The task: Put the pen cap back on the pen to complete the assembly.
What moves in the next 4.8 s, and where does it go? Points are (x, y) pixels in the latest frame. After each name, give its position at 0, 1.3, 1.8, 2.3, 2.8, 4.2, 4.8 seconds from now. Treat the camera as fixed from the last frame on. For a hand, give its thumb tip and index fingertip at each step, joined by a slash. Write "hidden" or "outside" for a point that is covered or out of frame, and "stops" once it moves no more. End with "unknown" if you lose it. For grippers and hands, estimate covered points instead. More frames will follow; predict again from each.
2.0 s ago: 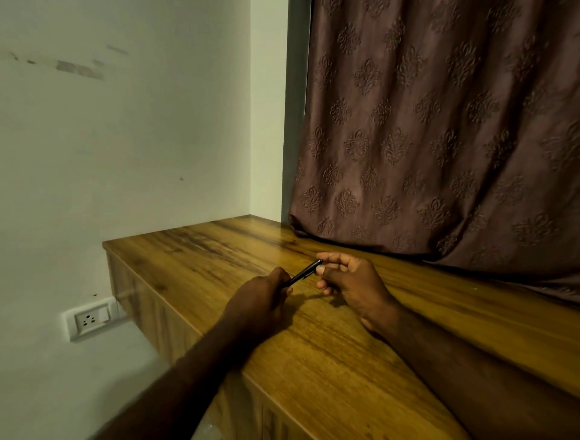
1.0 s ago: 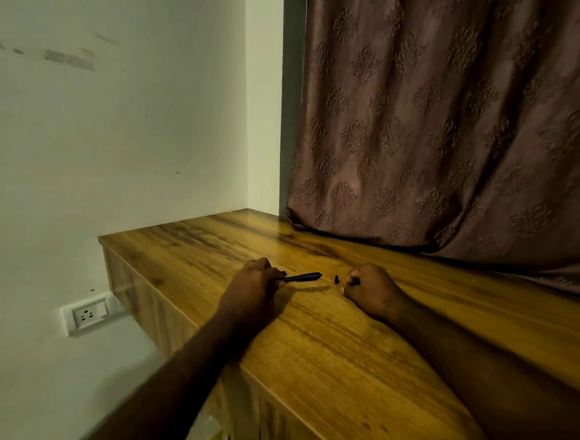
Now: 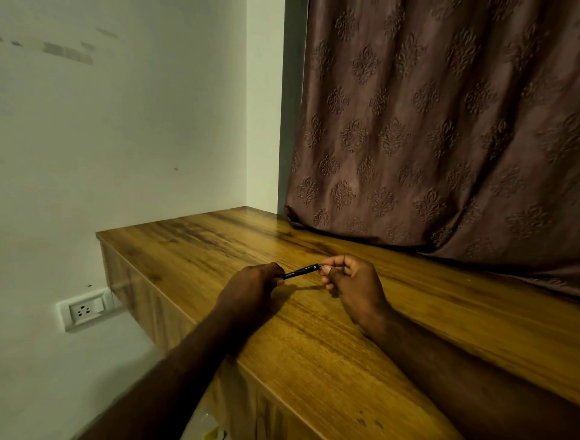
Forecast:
small black pen cap: hidden hidden hidden hidden (340, 273) (318, 269) (315, 263)
left hand: (298, 282)/(287, 276) (289, 287)/(285, 278) (288, 287)/(286, 276) (288, 283)/(288, 275) (286, 281)/(285, 274) (285, 281)/(287, 273) (284, 275)/(285, 269)
right hand: (327, 267)/(322, 263) (322, 268)/(319, 270) (322, 266)/(320, 269) (329, 257)/(331, 275) (330, 276)/(331, 275) (320, 258)/(318, 269) (316, 255)/(313, 267)

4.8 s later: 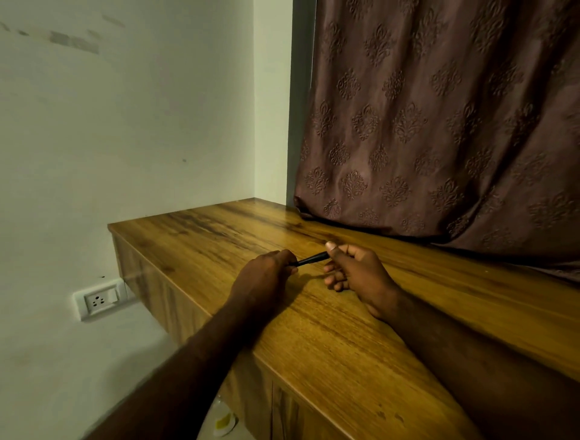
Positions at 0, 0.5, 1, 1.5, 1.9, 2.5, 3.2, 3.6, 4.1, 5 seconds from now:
black pen: (306, 261) (307, 242) (348, 223) stops
left hand: (297, 266)/(298, 260) (291, 259)/(292, 253) (293, 257)/(295, 263) (293, 261)/(303, 263) (300, 260)/(309, 265) (296, 268)/(306, 244) (297, 276)/(311, 260) (295, 282)/(310, 263) (300, 281)/(311, 262) (307, 272)/(314, 255)
right hand: (329, 246)/(327, 258) (331, 220)/(314, 223) (377, 190)/(358, 205) (376, 192)/(356, 207) (377, 194)/(356, 208) (379, 187)/(358, 204) (385, 189)/(361, 205) (383, 192)/(363, 205) (384, 191)/(364, 205) (379, 190)/(359, 205)

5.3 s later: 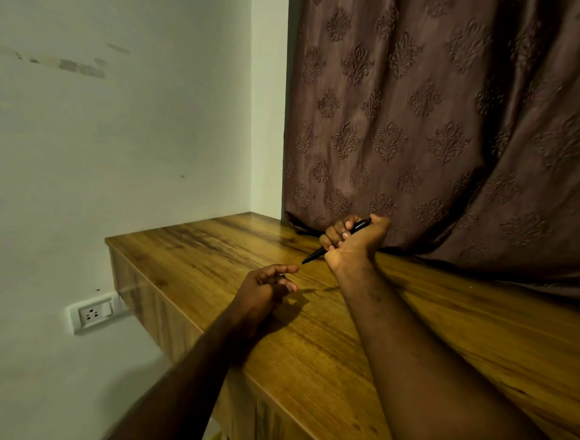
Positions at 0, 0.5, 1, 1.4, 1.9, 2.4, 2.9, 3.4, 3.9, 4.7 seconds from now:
black pen: (336, 241) (339, 239) (342, 237) (343, 237) (337, 239) (331, 241) (304, 257) (289, 271) (282, 282) (275, 287)
left hand: (293, 286)/(298, 266) (289, 290)/(294, 255) (288, 291)/(299, 259) (289, 289)/(298, 255) (288, 290)/(299, 257) (292, 284)/(297, 257) (286, 272)/(289, 280) (269, 273)/(273, 280) (253, 282)/(253, 286) (250, 282)/(252, 283)

